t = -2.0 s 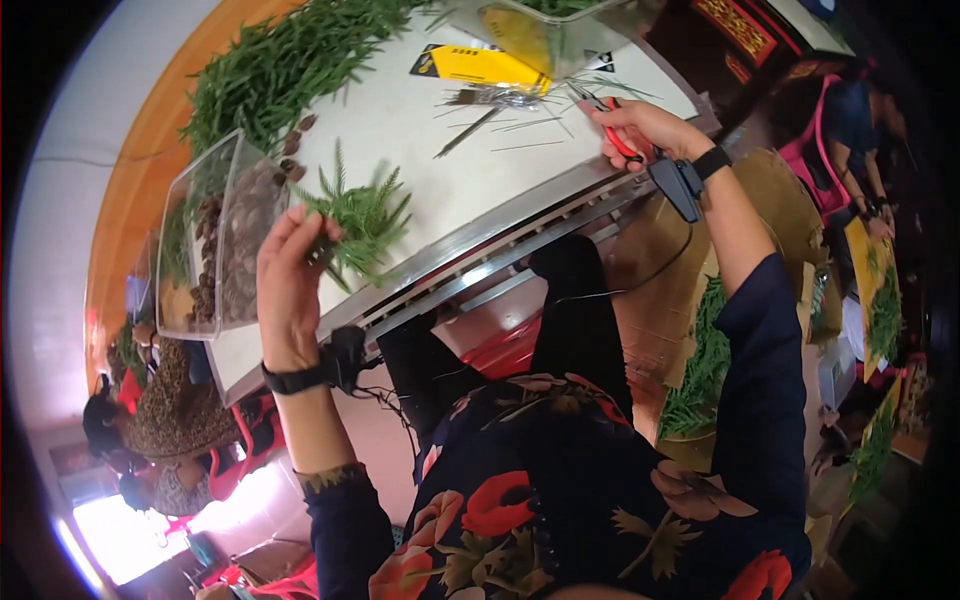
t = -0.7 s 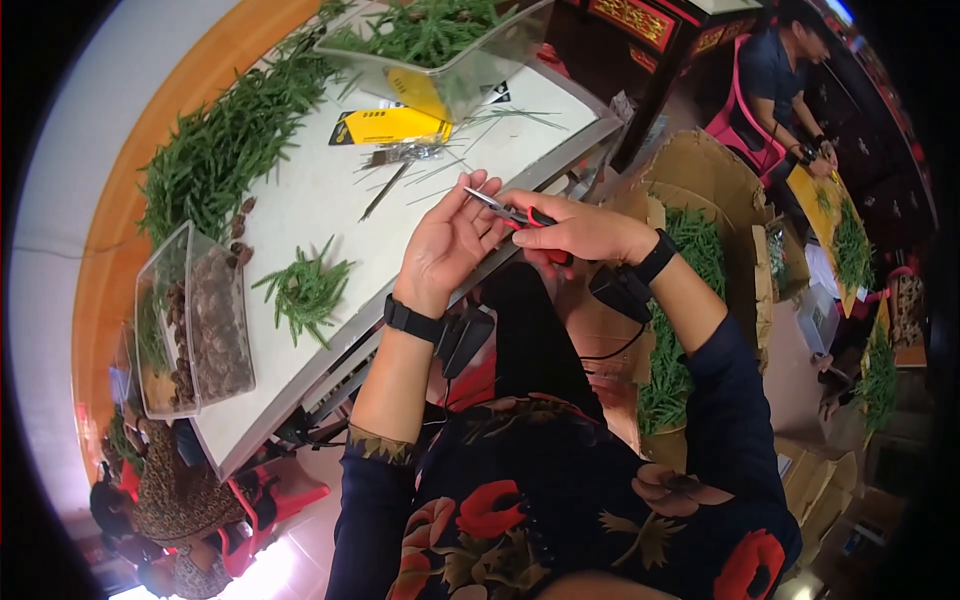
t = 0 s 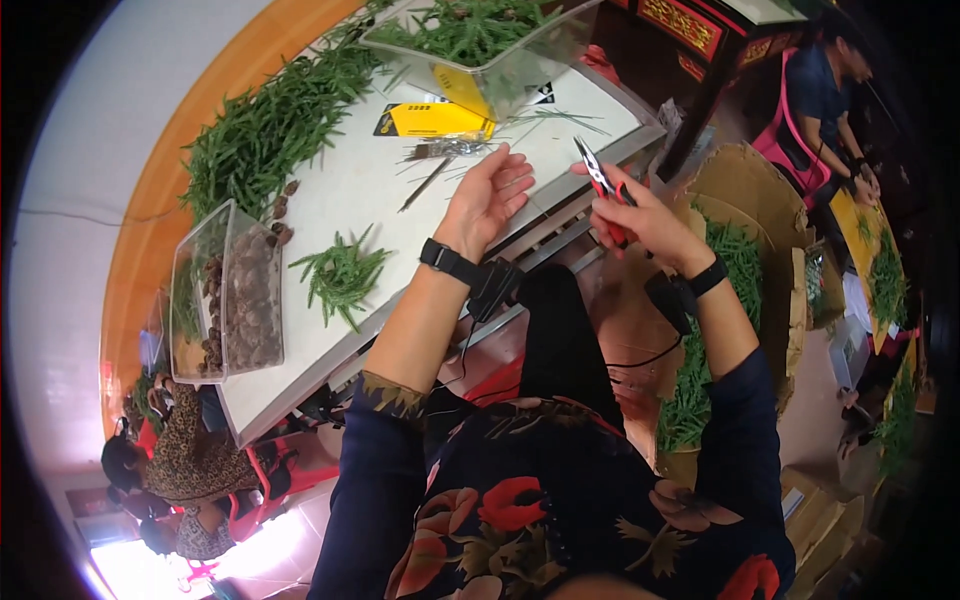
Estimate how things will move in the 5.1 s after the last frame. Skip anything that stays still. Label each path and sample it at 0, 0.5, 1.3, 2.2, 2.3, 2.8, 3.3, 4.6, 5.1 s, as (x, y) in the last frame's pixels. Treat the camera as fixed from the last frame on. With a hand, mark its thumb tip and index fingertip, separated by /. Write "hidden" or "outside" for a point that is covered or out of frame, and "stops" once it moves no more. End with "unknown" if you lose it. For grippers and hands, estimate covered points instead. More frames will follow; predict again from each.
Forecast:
red-handled needle-nose pliers: (600, 183) (570, 178) (518, 153) (518, 153) (519, 153) (456, 191) (489, 274) (544, 296) (545, 303)
small green artificial pine ring: hidden hidden (352, 72) (281, 84) (275, 92) (404, 193) (475, 276) (505, 289) (523, 357)
left hand: (505, 149)/(523, 160) (476, 129)/(495, 141) (361, 75)/(352, 72) (240, 72)/(258, 68) (221, 83)/(246, 73) (341, 282)/(392, 229) (442, 281)/(442, 265) (493, 283)/(497, 280) (517, 311)/(533, 299)
right hand: (594, 207)/(575, 181) (560, 206)/(559, 198) (536, 169)/(531, 143) (534, 169)/(528, 144) (533, 165)/(529, 142) (446, 230)/(447, 233) (508, 289)/(502, 289) (543, 322)/(558, 305) (562, 303)/(552, 281)

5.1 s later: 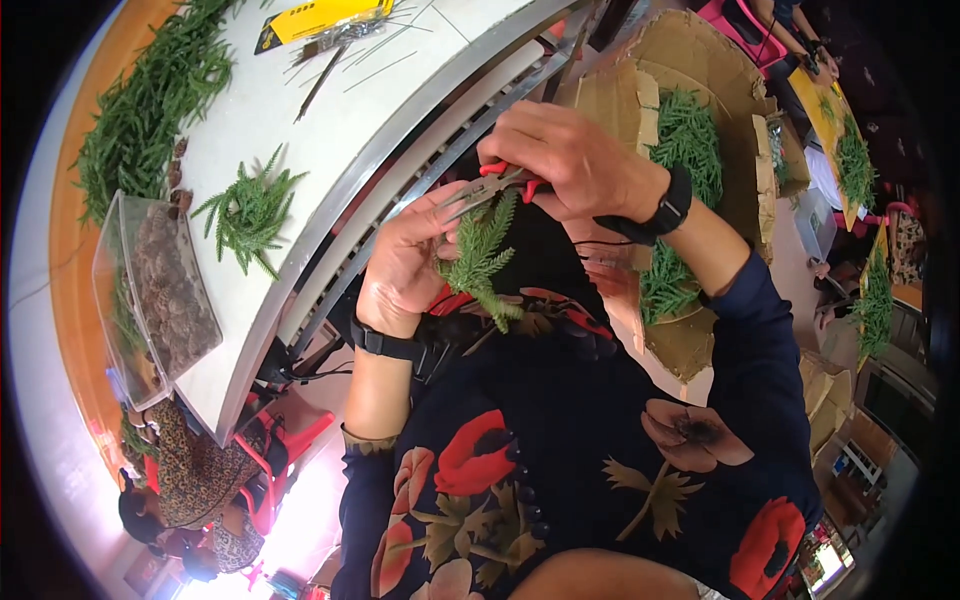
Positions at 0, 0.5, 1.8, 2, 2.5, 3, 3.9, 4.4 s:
red-handled needle-nose pliers: (495, 181) (493, 163) (546, 23) outside (445, 4) stops
small green artificial pine ring: (480, 252) (480, 200) (483, 173) (352, 199) (252, 208) stops
small green artificial pine ring: hidden hidden hidden hidden hidden hidden (217, 78) (137, 121)
left hand: (461, 198)/(479, 180) (468, 183)/(464, 168) (461, 152)/(464, 147) (318, 183)/(324, 169) (214, 192)/(202, 183) (308, 211)/(253, 177) (234, 90)/(225, 94) (121, 122)/(130, 121)
right hand: (516, 179)/(499, 152) (524, 194)/(505, 167) (543, 32)/(558, 45) (468, 12)/(475, 18) (465, 13)/outside (467, 15)/outside (471, 21)/outside (472, 22)/outside

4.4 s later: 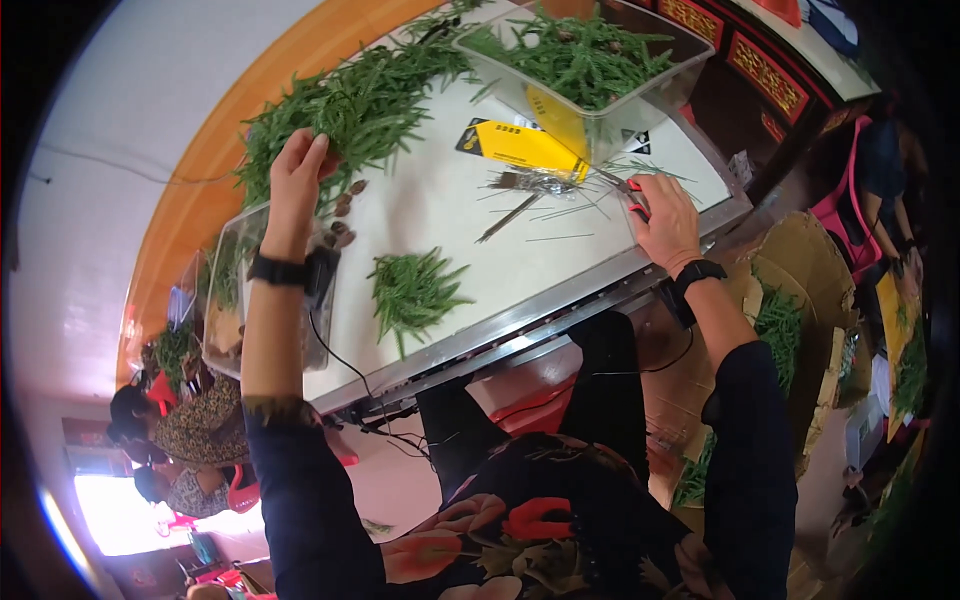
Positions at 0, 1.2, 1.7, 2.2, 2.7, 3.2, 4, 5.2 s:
red-handled needle-nose pliers: (627, 190) (519, 319) (552, 321) (575, 322) (586, 330) (611, 256) (572, 214) (581, 219)
small green artificial pine ring: (336, 145) (462, 370) (494, 368) (524, 371) (530, 371) (386, 343) (420, 295) (403, 287)
left hand: (321, 136)/(328, 141) (456, 377)/(467, 378) (479, 372)/(484, 356) (497, 362)/(490, 329) (500, 352)/(504, 335) (359, 279)/(367, 272) (400, 257)/(390, 254) (337, 99)/(324, 89)
right hand: (639, 210)/(637, 183) (498, 352)/(498, 349) (529, 356)/(527, 343) (545, 356)/(548, 349) (555, 364)/(560, 355) (591, 273)/(600, 266) (587, 232)/(586, 210) (595, 235)/(593, 209)

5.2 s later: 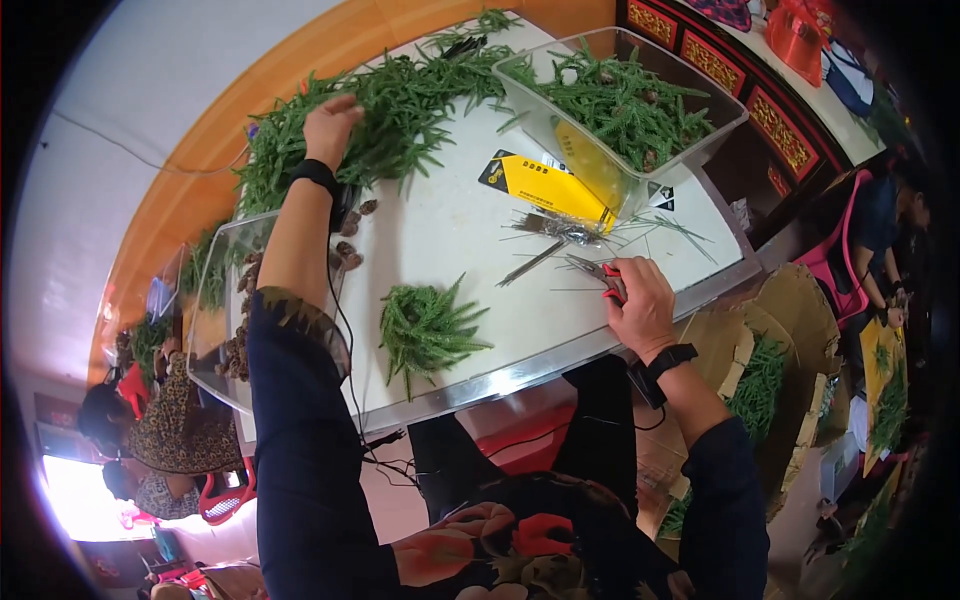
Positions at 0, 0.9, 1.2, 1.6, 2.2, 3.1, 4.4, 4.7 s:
red-handled needle-nose pliers: (603, 276) (556, 430) (489, 542) (532, 491) (520, 509) (556, 505) (664, 274) (640, 253)
small green artificial pine ring: (357, 114) (395, 360) (446, 386) (464, 402) (479, 415) (506, 443) (435, 320) (435, 318)
left hand: (361, 113)/(347, 99) (384, 373)/(361, 327) (434, 397)/(414, 351) (430, 396)/(421, 363) (433, 402)/(438, 382) (485, 419)/(487, 407) (414, 294)/(405, 295) (409, 296)/(402, 299)
right hand: (614, 293)/(617, 269) (544, 347)/(546, 332) (480, 436)/(491, 407) (501, 433)/(513, 404) (498, 427)/(511, 408) (526, 416)/(529, 398) (651, 266)/(674, 250) (634, 248)/(657, 232)

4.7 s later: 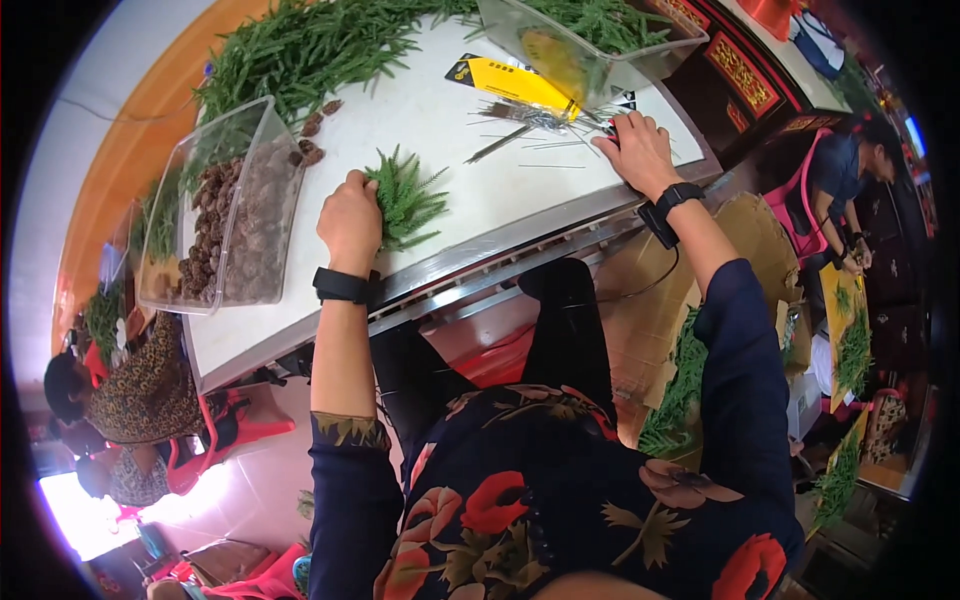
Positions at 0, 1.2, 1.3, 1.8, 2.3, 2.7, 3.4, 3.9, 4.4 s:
small brown pine cone: (312, 156) (312, 156) (312, 156) (312, 156) (312, 156) (312, 156) (310, 146) (308, 139) (405, 283)
left hand: (372, 182)/(363, 187) (311, 167)/(309, 165) (298, 164)/(299, 165) (262, 225)/(273, 226) (315, 260)/(322, 257) (310, 277)/(318, 271) (312, 159)/(313, 150) (307, 152)/(305, 141) (396, 289)/(394, 265)
right hand: (597, 140)/(619, 129) (504, 144)/(504, 141) (502, 149)/(502, 144) (535, 134)/(537, 135) (559, 140)/(556, 139) (514, 131)/(514, 131) (492, 133)/(501, 131) (501, 102)/(499, 101) (499, 115)/(498, 117)

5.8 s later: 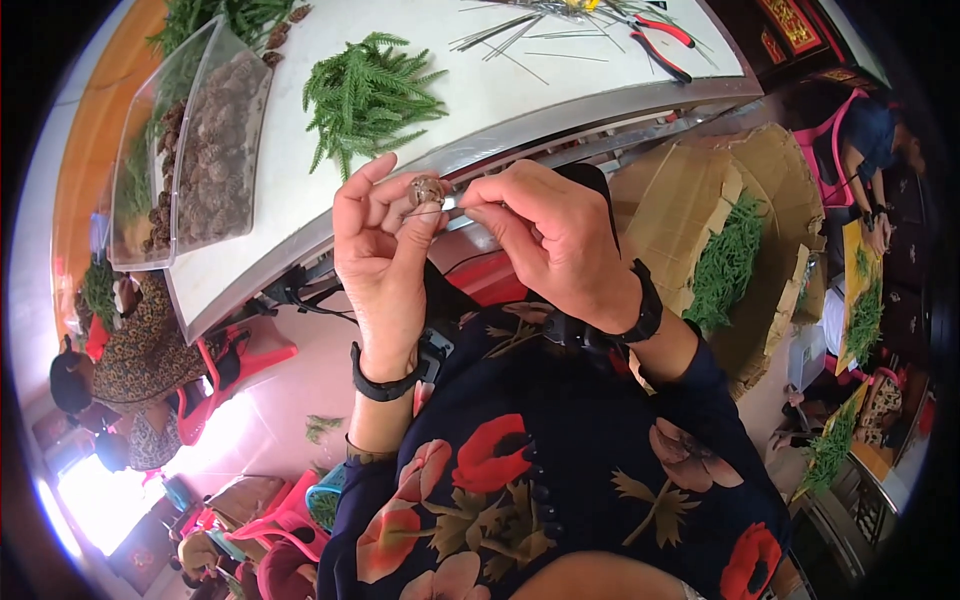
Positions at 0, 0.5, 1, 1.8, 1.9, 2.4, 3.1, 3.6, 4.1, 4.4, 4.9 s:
small brown pine cone: (427, 190) (409, 202) (433, 207) (431, 226) (433, 229) (453, 244) (466, 255) (484, 277) (482, 267) (469, 268) (455, 296)
thin floral wire: (447, 210) (442, 206) (447, 201) (441, 223) (450, 221) (463, 232) (474, 231) (480, 253) (470, 233) (469, 238) (465, 250)
left hand: (434, 207)/(391, 159) (432, 218)/(399, 177) (438, 220)/(429, 179) (406, 225)/(432, 196) (402, 226)/(431, 197) (422, 241)/(451, 211) (430, 244)/(459, 227) (462, 260)/(490, 259) (468, 250)/(490, 248) (456, 246)/(477, 250) (445, 262)/(474, 272)
right hand: (481, 207)/(479, 198) (473, 205)/(468, 195) (474, 202)/(465, 192) (469, 215)/(470, 208) (472, 217)/(473, 210) (487, 224)/(485, 219) (494, 218)/(486, 212) (496, 234)/(496, 225) (480, 234)/(481, 222) (509, 204)/(502, 199) (477, 257)/(479, 251)

